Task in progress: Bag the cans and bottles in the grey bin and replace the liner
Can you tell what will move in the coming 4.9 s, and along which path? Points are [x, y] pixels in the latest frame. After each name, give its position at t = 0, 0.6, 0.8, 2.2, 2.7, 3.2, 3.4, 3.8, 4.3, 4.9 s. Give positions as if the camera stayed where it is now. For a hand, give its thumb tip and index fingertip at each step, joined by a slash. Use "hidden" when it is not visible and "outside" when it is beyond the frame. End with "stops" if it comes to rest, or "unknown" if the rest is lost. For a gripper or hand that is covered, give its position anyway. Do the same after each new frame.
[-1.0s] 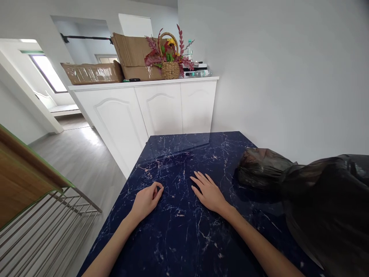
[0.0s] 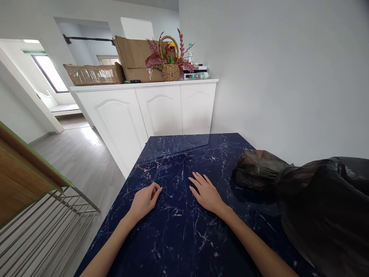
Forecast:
small black plastic bag: [258, 171] [258, 171] [258, 171] [241, 168] [195, 165] [186, 164] [177, 168] [175, 172] [179, 170] [173, 174]
left hand: [161, 189]/[160, 193] [159, 186]/[156, 192] [159, 186]/[156, 192] [162, 189]/[159, 195] [161, 189]/[159, 195] [160, 189]/[158, 195] [155, 186]/[154, 191] [160, 189]/[161, 187] [165, 194]/[169, 188] [168, 197]/[172, 187]
right hand: [190, 187]/[188, 178] [190, 187]/[188, 178] [190, 187]/[188, 178] [225, 168]/[226, 157] [213, 174]/[210, 165] [205, 160]/[204, 156] [210, 165]/[206, 164] [197, 178]/[198, 180] [197, 183]/[193, 180] [185, 192]/[184, 192]

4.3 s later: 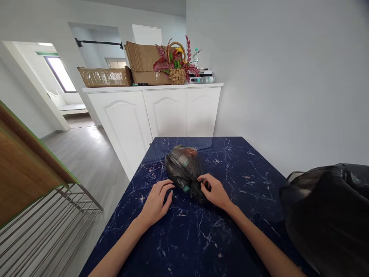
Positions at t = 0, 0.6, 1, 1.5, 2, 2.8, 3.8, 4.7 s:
small black plastic bag: [184, 171] [178, 174] [177, 175] [178, 175] [187, 172] [180, 174] [186, 173] [183, 178]
clear bottle with teal cap: hidden hidden hidden hidden hidden hidden [196, 196] [157, 185]
left hand: [171, 193]/[175, 187] [173, 196]/[177, 186] [167, 191]/[172, 181] [168, 191]/[172, 185] [158, 185]/[159, 179] [188, 210]/[195, 202] [188, 193]/[200, 186] [160, 182]/[156, 173]
right hand: [202, 183]/[198, 181] [190, 192]/[189, 192] [191, 192]/[189, 189] [192, 188]/[191, 188] [217, 172]/[217, 174] [203, 177]/[201, 185] [215, 170]/[210, 168] [216, 178]/[216, 173]

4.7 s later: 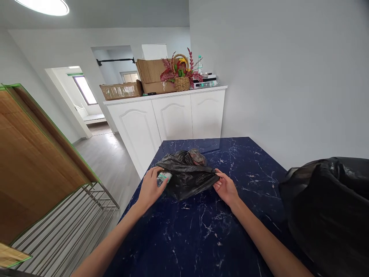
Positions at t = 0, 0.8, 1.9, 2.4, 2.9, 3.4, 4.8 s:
small black plastic bag: [187, 175] [186, 177] [185, 177] [184, 177] [183, 178] [184, 173] [194, 169]
clear bottle with teal cap: [163, 179] [141, 188] [144, 176] [140, 178] stops
left hand: [166, 177]/[163, 169] [138, 197]/[133, 183] [147, 173]/[141, 153] [142, 176]/[136, 153] [154, 178]/[154, 171] [179, 193]/[186, 183] [205, 174]/[205, 173]

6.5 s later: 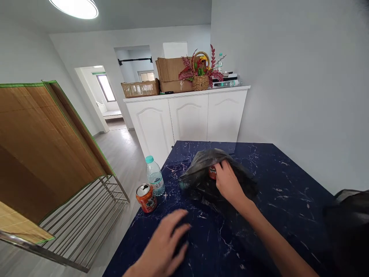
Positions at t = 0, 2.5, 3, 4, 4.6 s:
small black plastic bag: [214, 179] hidden [229, 199] [230, 194] [223, 186]
orange soda can: [213, 172] [142, 216] [127, 225] stops
clear bottle with teal cap: [183, 185] [183, 185] [183, 185] [199, 189] [188, 200]
right hand: [219, 173]/[210, 160] [139, 237]/[142, 201] [127, 242]/[128, 216] [213, 192]/[201, 183] [195, 210]/[185, 197]

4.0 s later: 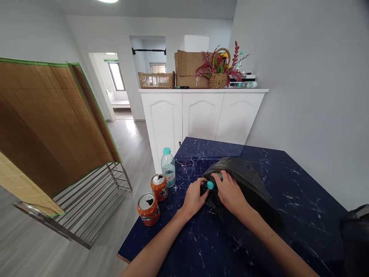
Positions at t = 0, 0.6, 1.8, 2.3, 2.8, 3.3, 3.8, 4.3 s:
small black plastic bag: [242, 192] [236, 184] [239, 198] [240, 198] [232, 190] [248, 195] [260, 208] outside
clear bottle with teal cap: [213, 183] [217, 190] [137, 220] [137, 219] [139, 213] stops
left hand: [208, 191]/[208, 182] [206, 191]/[206, 182] [206, 193]/[207, 186] [207, 193]/[207, 186] [208, 193]/[203, 178] [216, 175]/[216, 172] [196, 162]/[197, 165] [191, 236]/[194, 253]
right hand: [225, 188]/[212, 178] [218, 201]/[209, 187] [116, 218]/[127, 202] [121, 224]/[133, 184] [244, 192]/[250, 172] [292, 192]/[281, 177] [328, 215]/[320, 188] outside/[298, 247]

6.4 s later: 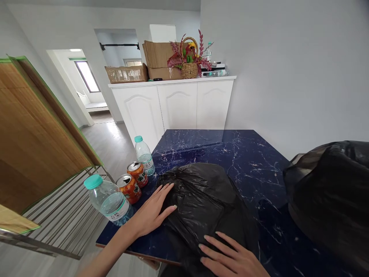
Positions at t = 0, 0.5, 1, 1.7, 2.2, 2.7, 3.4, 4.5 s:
small black plastic bag: [206, 212] [226, 209] [222, 208] [210, 204] [205, 205] [209, 230] [218, 224] [218, 203]
left hand: [173, 209]/[175, 186] [170, 219]/[170, 219] [165, 204]/[166, 200] [175, 213]/[185, 198] [167, 235]/[170, 203] outside [210, 257]/[217, 222] [209, 203]/[216, 189]
right hand: outside/[197, 260] [244, 208]/[250, 180] [190, 215]/[186, 191] [210, 204]/[209, 187] [222, 209]/[221, 186] outside/[148, 249] [209, 233]/[206, 198] [211, 207]/[208, 189]

